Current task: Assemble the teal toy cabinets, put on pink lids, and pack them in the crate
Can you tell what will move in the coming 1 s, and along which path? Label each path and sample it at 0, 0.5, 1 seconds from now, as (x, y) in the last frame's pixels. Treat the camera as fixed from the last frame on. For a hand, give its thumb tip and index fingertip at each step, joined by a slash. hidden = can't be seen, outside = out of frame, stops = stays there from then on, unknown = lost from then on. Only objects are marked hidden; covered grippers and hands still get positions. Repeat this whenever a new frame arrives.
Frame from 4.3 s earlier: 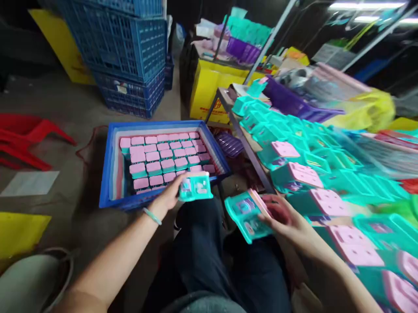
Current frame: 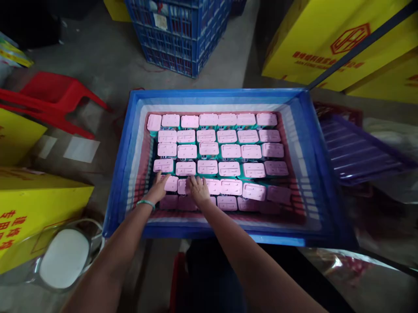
left hand: (169, 189)/(170, 176) (169, 194)/(163, 169) unknown

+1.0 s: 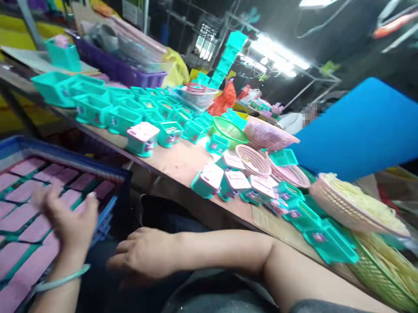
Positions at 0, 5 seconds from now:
right hand: (115, 289)/(109, 267) (88, 212)/(90, 207)

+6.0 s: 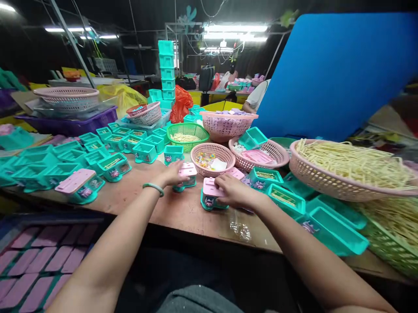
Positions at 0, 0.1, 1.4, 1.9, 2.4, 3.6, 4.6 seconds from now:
teal toy cabinet with pink lid: (185, 176) (182, 178) hidden hidden outside outside outside
teal toy cabinet with pink lid: (214, 193) (210, 197) (47, 268) (61, 290) (71, 305) (74, 297) (74, 297)
left hand: (186, 173)/(184, 163) (182, 180)/(179, 166) unknown
right hand: (219, 199)/(216, 189) (206, 199)/(208, 187) (65, 256)/(46, 258) unknown

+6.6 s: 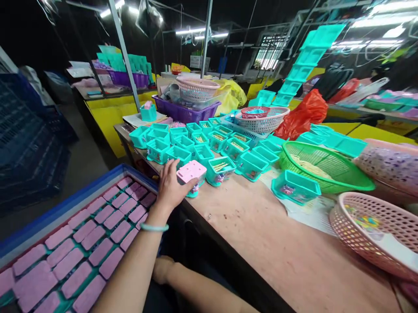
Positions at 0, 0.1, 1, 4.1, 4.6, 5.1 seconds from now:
teal toy cabinet with pink lid: (192, 177) (194, 178) (137, 281) hidden hidden hidden
teal toy cabinet with yellow rods: (220, 170) (220, 170) (220, 170) (220, 170) (222, 170) (284, 217)
left hand: (190, 182)/(179, 166) (197, 181)/(185, 163) (104, 302)/(116, 266) (153, 205)/(156, 202) (215, 187)/(208, 178) (303, 242)/(278, 206)

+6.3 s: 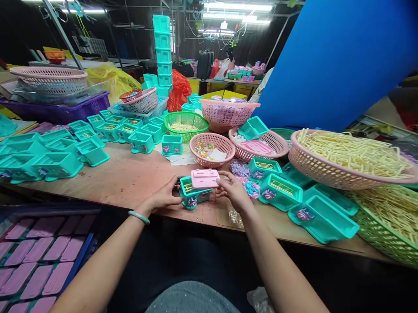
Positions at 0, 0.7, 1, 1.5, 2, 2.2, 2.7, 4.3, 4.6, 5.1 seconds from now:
teal toy cabinet with yellow rods: (194, 192) (188, 200) (191, 201) (175, 205) (28, 311) outside outside hidden hidden hidden
pink lid: (205, 178) (193, 190) (193, 192) (177, 190) (12, 299) outside outside hidden hidden hidden
left hand: (187, 200)/(188, 179) (186, 205)/(190, 178) (181, 181)/(185, 173) (166, 186)/(175, 188) outside/(11, 302) outside outside unknown
right hand: (215, 178)/(215, 174) (195, 201)/(187, 182) (194, 210)/(185, 186) (182, 217)/(169, 184) (32, 266)/(40, 283) outside outside unknown

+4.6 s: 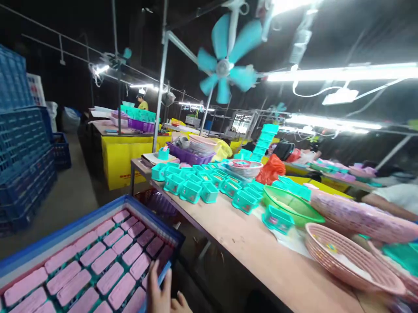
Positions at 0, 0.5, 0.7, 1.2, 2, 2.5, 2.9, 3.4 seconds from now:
open teal toy cabinet: (245, 202) (245, 202) (245, 202) (245, 202) (234, 208) (225, 200) (232, 198) (237, 198)
open teal toy cabinet: (256, 194) (256, 194) (256, 194) (256, 194) (256, 194) (255, 197) (282, 220) (290, 227)
teal toy cabinet with yellow rods: (236, 185) (236, 185) (236, 185) (236, 185) (236, 185) (235, 188) (259, 224) (273, 227)
left hand: (166, 265)/(161, 259) (278, 254)/(272, 243) (260, 225)/(253, 220) (238, 204)/(234, 202) (235, 211)/(226, 196) (226, 202)/(216, 193) (234, 204)/(224, 191) (274, 237)/(269, 212)
right hand: (158, 312)/outside (280, 310)/(265, 301) (271, 288)/(260, 283) (257, 224)/(251, 214) (248, 195)/(244, 192) (234, 195)/(237, 190) (271, 234)/(267, 232) (302, 223)/(293, 220)

